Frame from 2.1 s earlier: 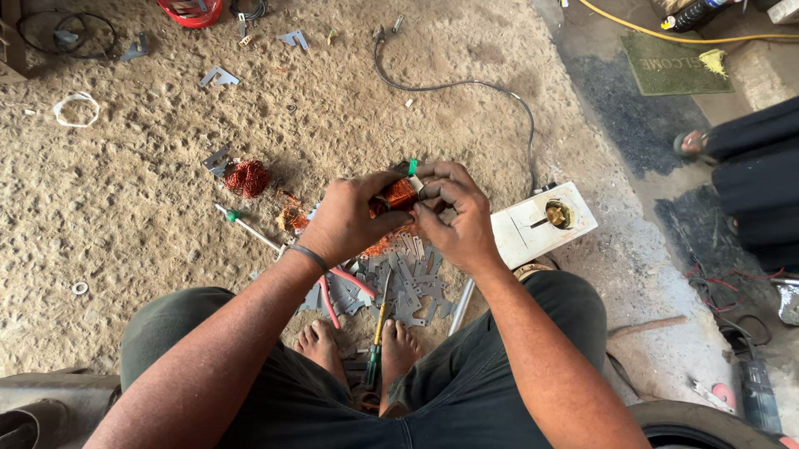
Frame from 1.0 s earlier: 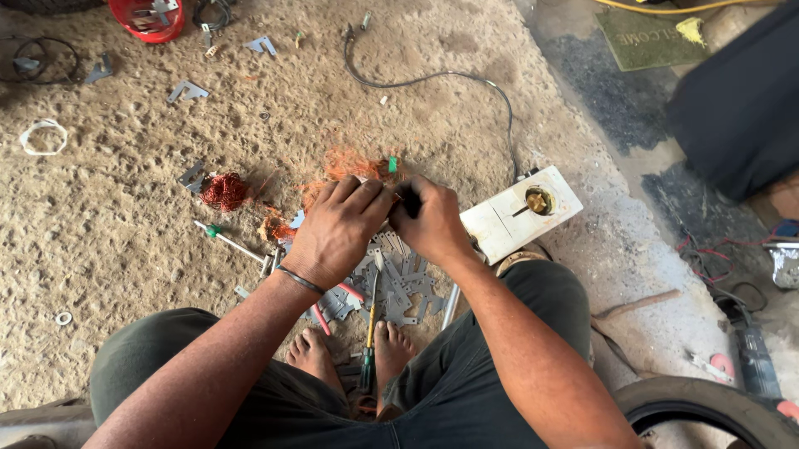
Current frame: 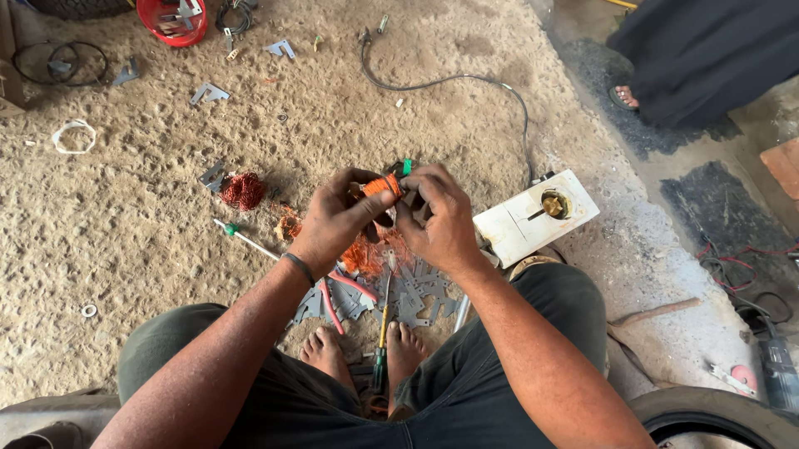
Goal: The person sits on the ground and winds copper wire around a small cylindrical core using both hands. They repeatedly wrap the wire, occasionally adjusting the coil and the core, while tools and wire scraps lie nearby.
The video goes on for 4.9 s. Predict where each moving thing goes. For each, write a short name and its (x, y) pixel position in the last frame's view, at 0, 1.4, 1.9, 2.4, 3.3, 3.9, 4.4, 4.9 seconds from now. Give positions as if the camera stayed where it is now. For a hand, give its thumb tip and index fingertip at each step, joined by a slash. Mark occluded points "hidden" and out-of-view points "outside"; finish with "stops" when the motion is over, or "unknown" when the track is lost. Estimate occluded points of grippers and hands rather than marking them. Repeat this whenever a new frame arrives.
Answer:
small bobbin wound with copper wire: (382, 188) (417, 199) (427, 189) (371, 194) (370, 202) (368, 195) (359, 190) (344, 180)
left hand: (387, 195)/(380, 183) (424, 214)/(416, 190) (420, 223)/(413, 183) (376, 213)/(372, 187) (377, 216)/(368, 192) (373, 210)/(373, 187) (358, 192)/(362, 176) (333, 172)/(337, 170)

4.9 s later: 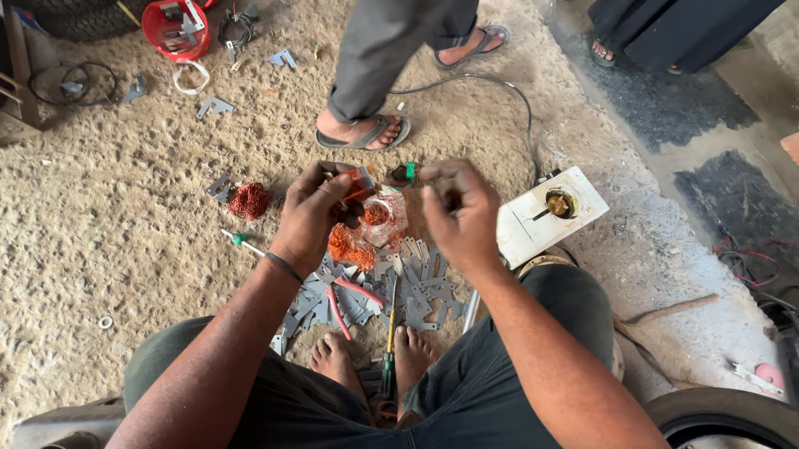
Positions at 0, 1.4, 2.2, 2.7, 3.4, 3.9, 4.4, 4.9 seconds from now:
small bobbin wound with copper wire: (356, 185) (382, 207) (365, 187) (363, 195) (354, 184) (361, 193) (342, 181) (349, 194)
left hand: (345, 177)/(348, 174) (387, 220)/(377, 205) (371, 191)/(365, 173) (369, 201)/(362, 184) (339, 172)/(346, 179) (348, 174)/(352, 182) (337, 167)/(329, 170) (353, 187)/(344, 187)
right hand: (427, 192)/(425, 175) (403, 205)/(401, 195) (407, 212)/(405, 211) (395, 217)/(396, 210) (404, 202)/(408, 184) (382, 212)/(385, 184) (389, 222)/(390, 217) (375, 213)/(391, 184)

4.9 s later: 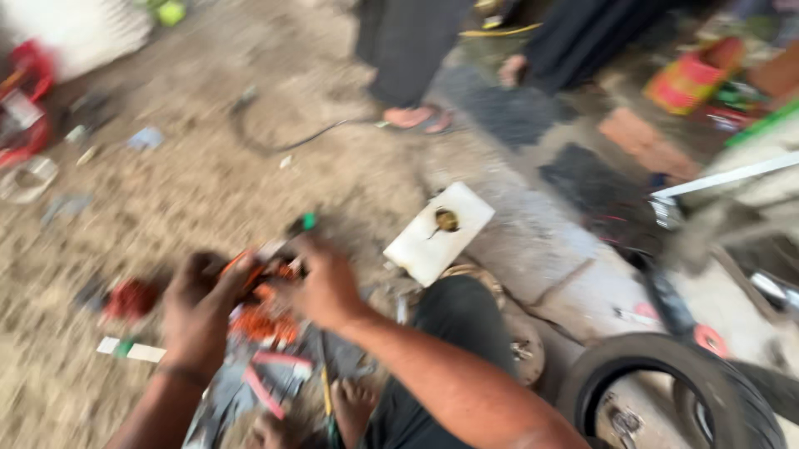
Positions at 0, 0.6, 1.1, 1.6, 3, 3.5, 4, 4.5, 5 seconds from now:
small bobbin wound with copper wire: (242, 268) (230, 270) (211, 246) (243, 265) (248, 250) (255, 257) (225, 244) (243, 249) (245, 248)
left hand: (244, 261)/(236, 262) (245, 271)/(229, 261) (195, 233)/(207, 232) (209, 252)/(231, 243) (219, 231)/(239, 243) (236, 239)/(245, 245) (202, 230)/(218, 237) (224, 236)/(236, 243) (244, 247)/(235, 241)
right hand: (275, 280)/(285, 248) (274, 274)/(277, 273) (323, 232)/(317, 232) (277, 270)/(264, 247) (285, 260)/(286, 241) (295, 243)/(290, 243) (315, 243)/(306, 242) (288, 249)/(286, 249) (294, 253)/(294, 241)

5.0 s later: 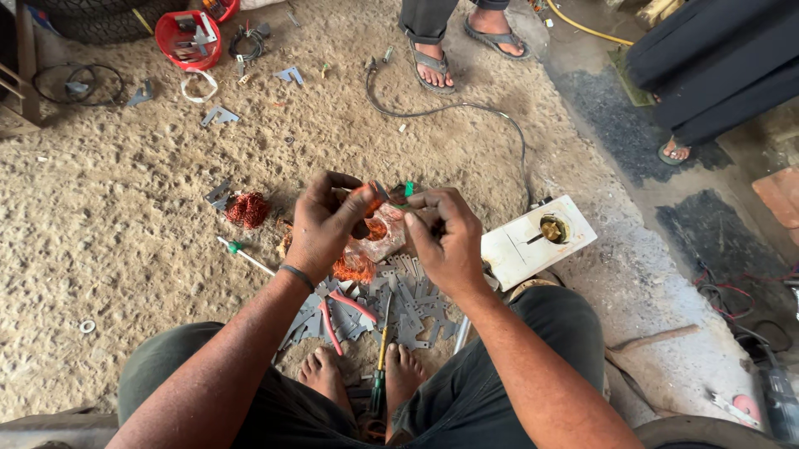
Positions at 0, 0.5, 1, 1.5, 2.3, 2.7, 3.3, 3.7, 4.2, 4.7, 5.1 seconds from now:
small bobbin wound with copper wire: (368, 198) (389, 211) (390, 203) (390, 212) (379, 196) (357, 190) (360, 199) (368, 197) (373, 210) (374, 204) (355, 184)
left hand: (370, 197)/(360, 190) (399, 234)/(390, 198) (393, 227)/(382, 183) (393, 232)/(390, 201) (378, 211)/(371, 185) (346, 180)/(348, 180) (349, 180)/(354, 190) (352, 185)/(359, 191) (365, 187)/(371, 188) (382, 220)/(372, 195) (360, 182)/(353, 167)
right hand: (410, 216)/(414, 205) (413, 221)/(418, 218) (433, 209)/(430, 200) (412, 221)/(415, 211) (430, 202)/(436, 204) (442, 201)/(438, 202) (393, 217)/(389, 208) (410, 218)/(415, 188) (398, 225)/(404, 201) (415, 219)/(407, 203) (442, 198)/(434, 203)

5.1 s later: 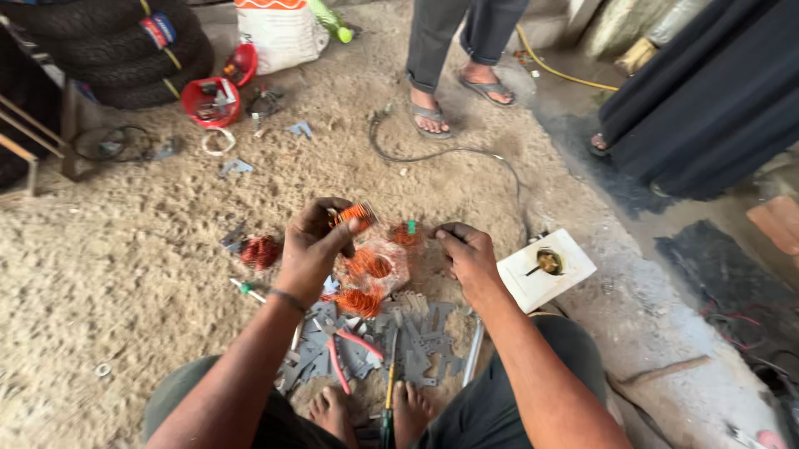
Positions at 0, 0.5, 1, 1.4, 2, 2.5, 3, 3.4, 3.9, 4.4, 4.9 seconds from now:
small bobbin wound with copper wire: (355, 218) (372, 228) (371, 230) (384, 235) (390, 245) (332, 202) (374, 226) (374, 229) (340, 208) (376, 229) (383, 235)
left hand: (359, 216)/(353, 202) (363, 223)/(364, 224) (373, 228)/(367, 225) (383, 233)/(374, 230) (394, 252)/(380, 238) (335, 201)/(322, 194) (385, 232)/(367, 218) (383, 238)/(370, 221) (346, 213)/(333, 194) (383, 240)/(370, 219) (386, 242)/(377, 226)
right hand: (438, 229)/(432, 234) (416, 241)/(420, 227) (415, 241)/(420, 232) (402, 249)/(409, 244) (426, 237)/(429, 242) (436, 247)/(439, 244) (393, 251)/(402, 220) (400, 253)/(400, 254) (448, 239)/(436, 238) (405, 253)/(405, 226) (400, 252)/(401, 234)

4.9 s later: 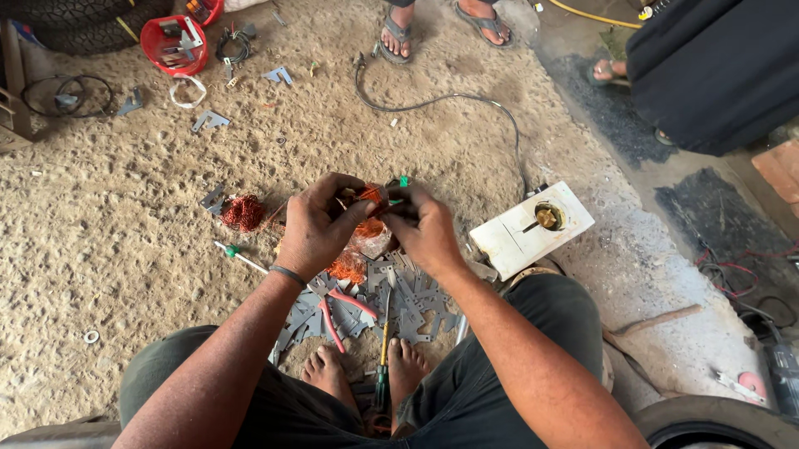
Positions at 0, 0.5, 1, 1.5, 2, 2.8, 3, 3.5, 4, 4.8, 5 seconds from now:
small bobbin wound with copper wire: (368, 200) (363, 199) (366, 215) (330, 172) (365, 194) (343, 186) (324, 171) (354, 194) (350, 190) (342, 230) (350, 230)
left hand: (371, 207)/(361, 190) (364, 209)/(357, 187) (365, 218)/(368, 198) (322, 167)/(321, 161) (354, 187)/(355, 183) (336, 183)/(337, 175) (307, 165)/(310, 161) (343, 183)/(343, 183) (325, 176)/(337, 181) (328, 193)/(343, 206) (349, 197)/(343, 211)
right hand: (388, 217)/(388, 197) (409, 207)/(400, 201) (418, 188)/(418, 190) (465, 185)/(466, 167) (374, 216)/(384, 177) (438, 190)/(433, 194) (427, 197)/(423, 200) (390, 211)/(395, 188) (393, 214)/(398, 207) (366, 239)/(359, 234) (390, 215)/(384, 221)

